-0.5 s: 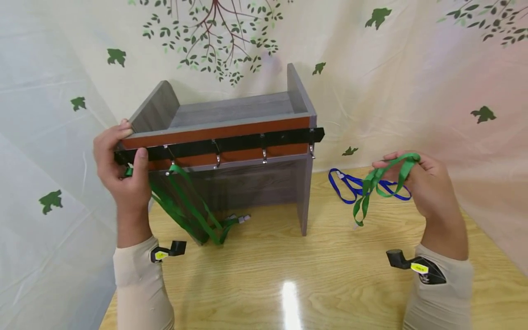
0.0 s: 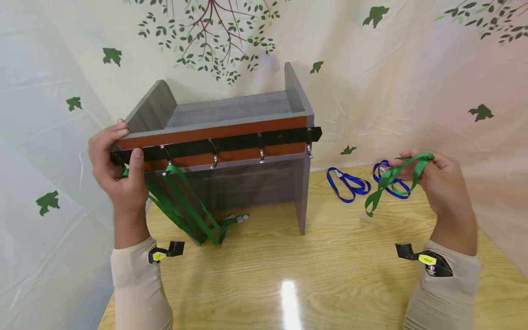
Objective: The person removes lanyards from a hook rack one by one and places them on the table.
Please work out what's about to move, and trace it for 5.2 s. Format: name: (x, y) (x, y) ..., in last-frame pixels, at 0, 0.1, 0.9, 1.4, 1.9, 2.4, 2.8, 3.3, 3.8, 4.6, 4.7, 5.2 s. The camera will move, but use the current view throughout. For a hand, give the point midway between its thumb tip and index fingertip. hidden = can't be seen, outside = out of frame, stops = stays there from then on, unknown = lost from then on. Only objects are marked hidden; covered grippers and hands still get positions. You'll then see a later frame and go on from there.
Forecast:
green lanyard: (396, 180) (399, 179) (405, 175) (408, 193) (390, 211) (381, 217) (377, 216) stops
right hand: (405, 156) (407, 156) (418, 152) (415, 170) (389, 199) (381, 211) (370, 210) (364, 211) (366, 207) (376, 192) (373, 190) (362, 189)

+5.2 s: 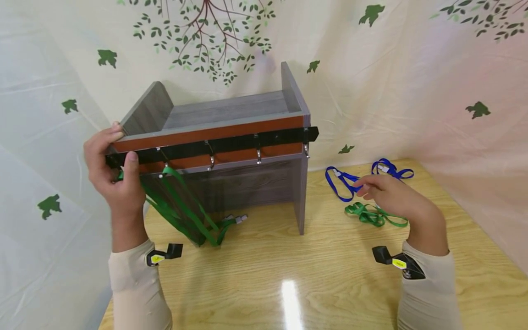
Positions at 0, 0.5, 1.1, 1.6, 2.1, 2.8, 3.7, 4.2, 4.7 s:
green lanyard: (194, 208) (194, 208) (194, 208) (194, 208) (194, 208) (194, 208) (194, 208) (173, 202) (172, 200)
right hand: (360, 187) (346, 192) (331, 212) (305, 232) (262, 247) (215, 241) (192, 202) (183, 208) (184, 214)

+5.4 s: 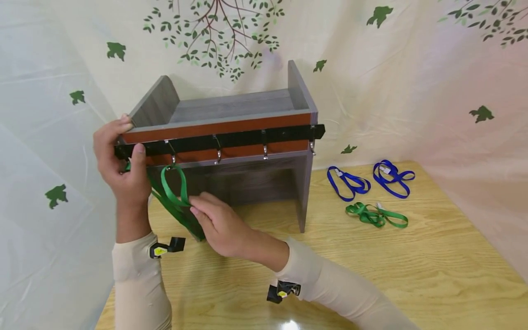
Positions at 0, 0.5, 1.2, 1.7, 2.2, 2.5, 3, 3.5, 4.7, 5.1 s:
green lanyard: (176, 190) (197, 230) (208, 228) (228, 230) (231, 228) (235, 223) (238, 214) (243, 204) (292, 189) (307, 179)
right hand: (186, 207) (193, 211) (208, 208) (217, 209) (226, 204) (231, 199) (238, 191) (258, 183) (306, 173) (326, 163)

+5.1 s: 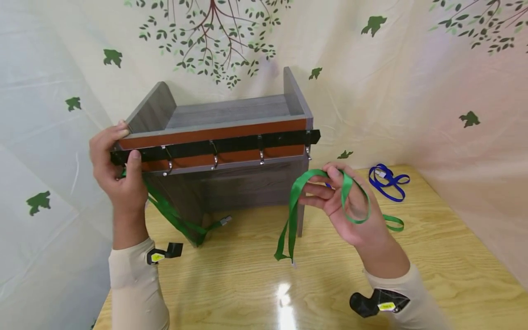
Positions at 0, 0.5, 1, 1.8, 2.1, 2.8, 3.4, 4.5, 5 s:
green lanyard: (314, 194) hidden (390, 173) (454, 170) (457, 168) (454, 192) (453, 205) (423, 214) (423, 215)
right hand: (328, 173) (373, 163) (417, 156) (492, 147) (496, 148) unknown

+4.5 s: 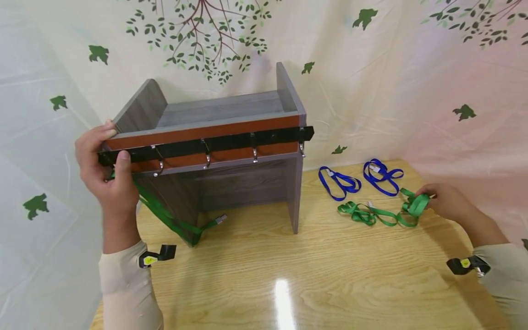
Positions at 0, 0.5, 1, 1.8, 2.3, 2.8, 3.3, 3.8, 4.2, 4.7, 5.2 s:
right hand: (420, 200) (420, 212) (426, 208) (399, 194) (379, 199) (355, 208) (337, 219) (320, 221) (308, 221) (294, 224) (275, 223)

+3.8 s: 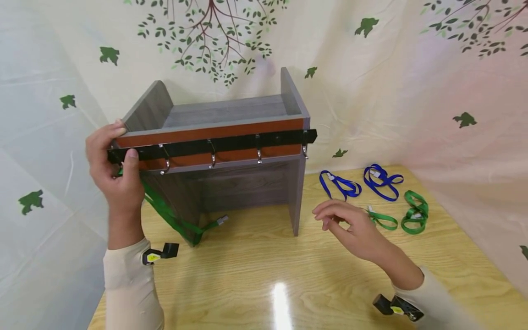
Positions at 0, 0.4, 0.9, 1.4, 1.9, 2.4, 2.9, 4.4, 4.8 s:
left hand: (129, 138) (129, 138) (129, 138) (129, 137) (129, 137) (128, 137) (129, 137) (130, 125) (129, 125)
right hand: (321, 222) (309, 222) (296, 224) (277, 222) (266, 218) (252, 218) (237, 221) (177, 212) (162, 206)

